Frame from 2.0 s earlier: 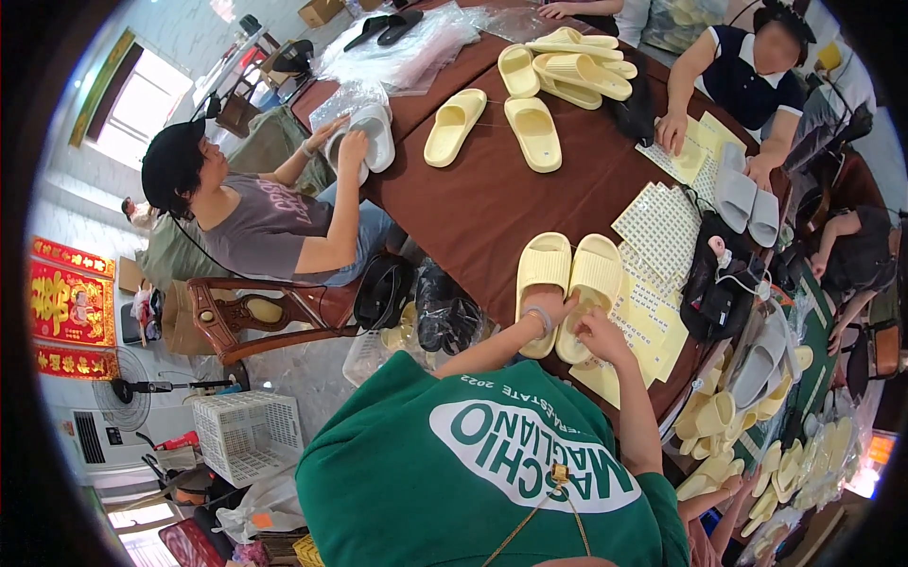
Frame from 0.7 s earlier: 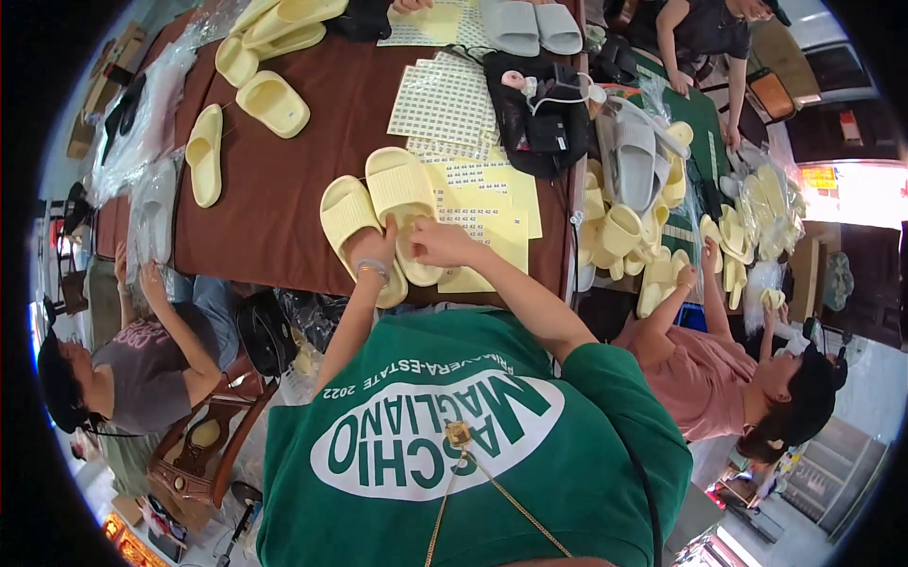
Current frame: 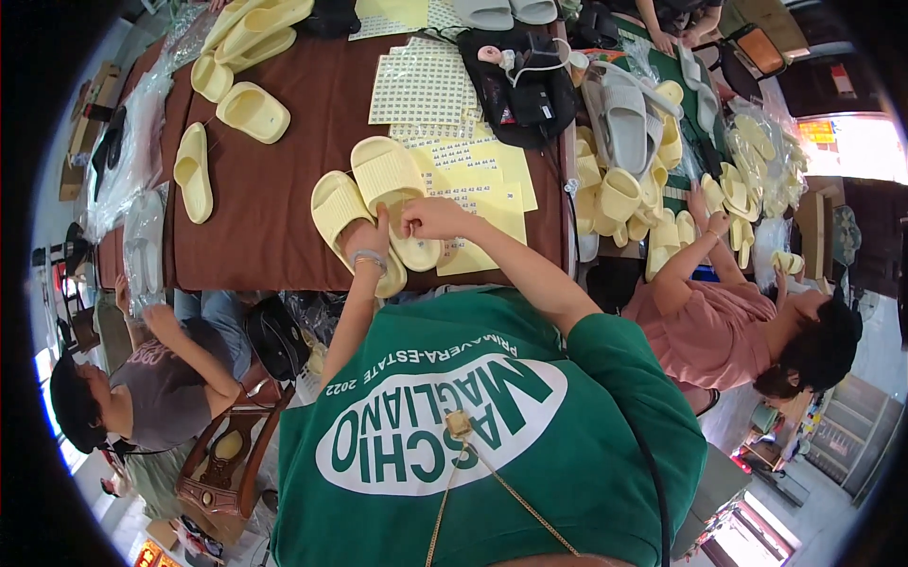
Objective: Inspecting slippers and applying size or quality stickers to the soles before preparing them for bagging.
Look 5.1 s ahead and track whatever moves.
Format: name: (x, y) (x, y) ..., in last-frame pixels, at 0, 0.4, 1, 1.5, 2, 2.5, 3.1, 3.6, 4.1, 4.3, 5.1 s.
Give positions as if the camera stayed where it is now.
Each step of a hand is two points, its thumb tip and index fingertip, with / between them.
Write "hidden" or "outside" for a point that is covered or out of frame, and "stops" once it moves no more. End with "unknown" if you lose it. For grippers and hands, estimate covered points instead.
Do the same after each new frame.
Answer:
pair of yellow slippers: (376, 208) (374, 213) (268, 203) (257, 220) stops
pair of yellow slippers: (613, 201) (613, 201) (613, 201) (613, 201) (613, 201) (613, 183) (628, 186) (467, 193) (369, 232) stops
left hand: (384, 204)/(352, 213) (381, 206)/(362, 222) (265, 210)/(257, 232) (433, 244)/(436, 211) (447, 250)/(455, 225) (443, 253)/(450, 228) (444, 254)/(448, 227) (453, 263)/(431, 220) (338, 264)/(310, 248) (350, 272)/(323, 262) (379, 221)/(362, 226)
right hand: (419, 235)/(411, 237) (443, 250)/(437, 236) (443, 254)/(436, 223) (448, 239)/(442, 220) (616, 218)/(614, 219) (616, 180)/(608, 182) (640, 192)/(623, 192) (511, 212)/(489, 208) (382, 213)/(388, 240) (436, 229)/(434, 223) (473, 244)/(468, 228)

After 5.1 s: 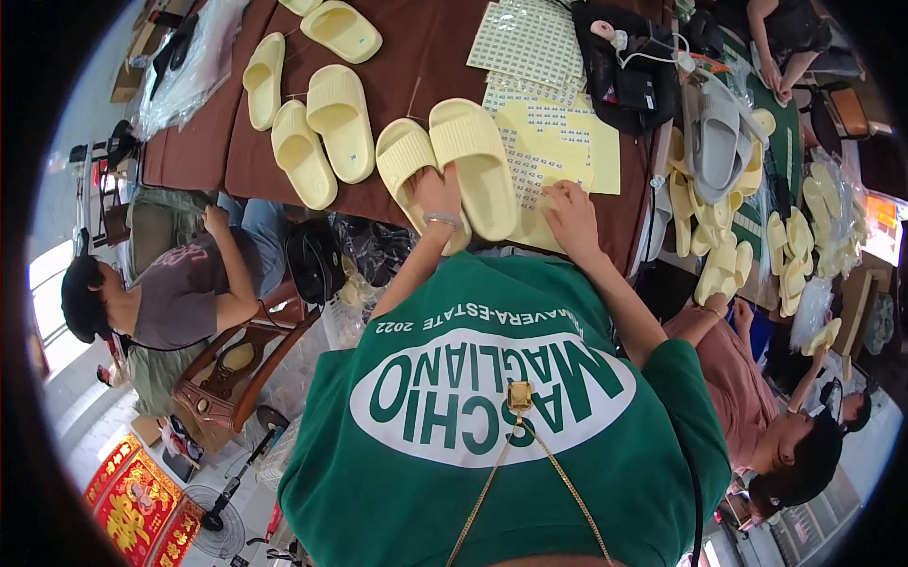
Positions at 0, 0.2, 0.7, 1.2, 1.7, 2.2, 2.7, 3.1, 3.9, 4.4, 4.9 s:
left hand: (454, 163)/(434, 165) (445, 170)/(435, 170) (456, 165)/(432, 178) stops
right hand: (547, 211)/(546, 193) (550, 216)/(545, 194) (550, 218)/(545, 197) (559, 201)/(554, 188) (574, 180)/(572, 168) (543, 134)/(540, 123) (597, 150)/(596, 137) (596, 150)/(596, 138) (598, 151)/(597, 138) (550, 154)/(557, 129) (550, 159)/(556, 132)

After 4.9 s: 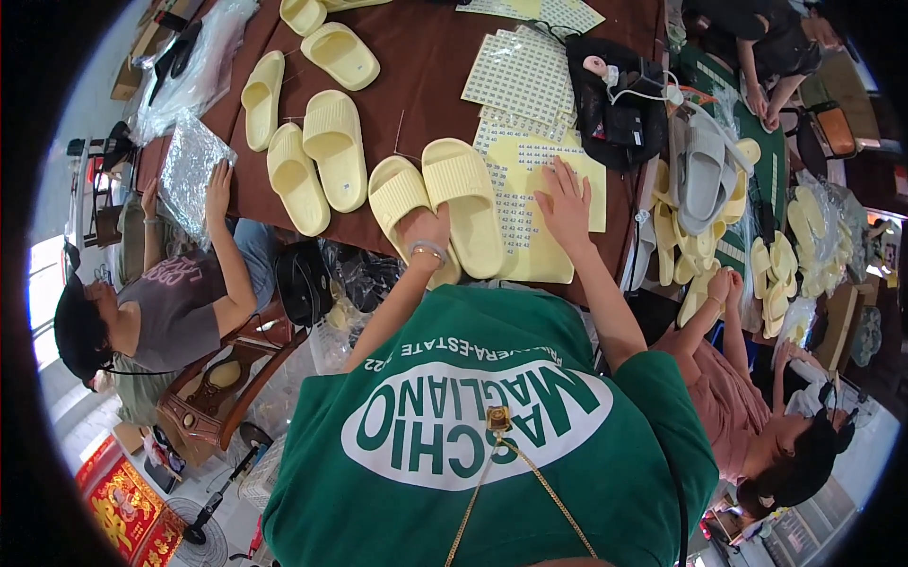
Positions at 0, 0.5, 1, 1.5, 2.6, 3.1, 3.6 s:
left hand: (443, 202)/(425, 213) (427, 199)/(410, 205) (428, 188)/(417, 203) (449, 194)/(431, 209) stops
right hand: (537, 195)/(543, 168) (508, 222)/(506, 193) (508, 225)/(501, 201) (543, 206)/(536, 192) (584, 181)/(587, 169) (576, 178)/(580, 170) (576, 177)/(581, 172)

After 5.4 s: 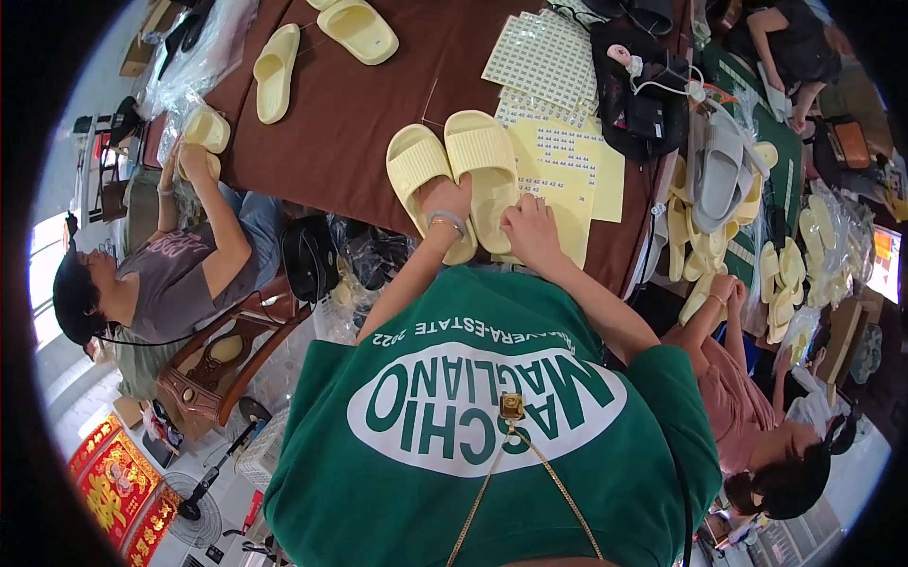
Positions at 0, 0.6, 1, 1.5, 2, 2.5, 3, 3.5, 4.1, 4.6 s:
pair of yellow slippers: (457, 184) (452, 187) (310, 130) stops
pair of gray slippers: (721, 169) (721, 169) (721, 169) (721, 169) (721, 169) (732, 169) (792, 185) (567, 152) (460, 187) (459, 182)
left hand: (464, 171)/(449, 192) (456, 179)/(444, 195) (307, 120)/(303, 146) (509, 232)/(524, 205) (508, 244)/(525, 224) (512, 236)/(527, 222) (531, 233)/(541, 200) (500, 187)/(500, 164) (417, 204)/(384, 194) (476, 177)/(430, 169)
right hand: (506, 228)/(507, 220) (520, 215)/(523, 210) (512, 215)/(515, 214) (557, 192)/(555, 188) (707, 148)/(703, 147) (744, 156)/(733, 146) (824, 244)/(814, 203) (697, 195)/(648, 153) (536, 173)/(520, 169) (578, 207)/(577, 199)

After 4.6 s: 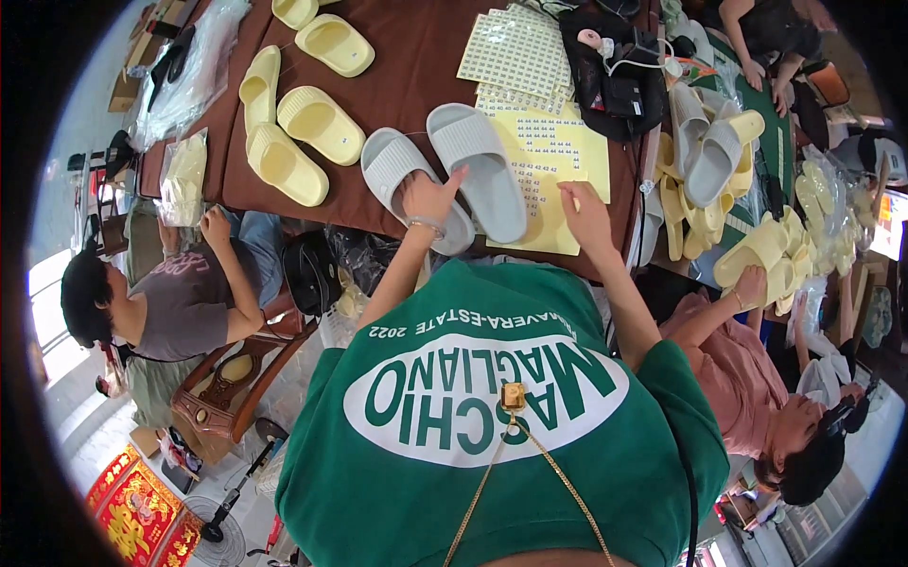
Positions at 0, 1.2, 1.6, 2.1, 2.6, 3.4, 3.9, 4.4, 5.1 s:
pair of gray slippers: (447, 179) (427, 184) stops
left hand: (465, 172)/(419, 170) (431, 175)/(409, 180) (437, 174)/(416, 177) stops
right hand: (566, 192)/(565, 185) (542, 216)/(535, 196) (542, 214)/(535, 199) (523, 179)/(521, 170) (563, 197)/(563, 189) (539, 204)/(543, 199) (540, 203)/(546, 198) (516, 217)/(521, 211) (495, 213)/(494, 202)

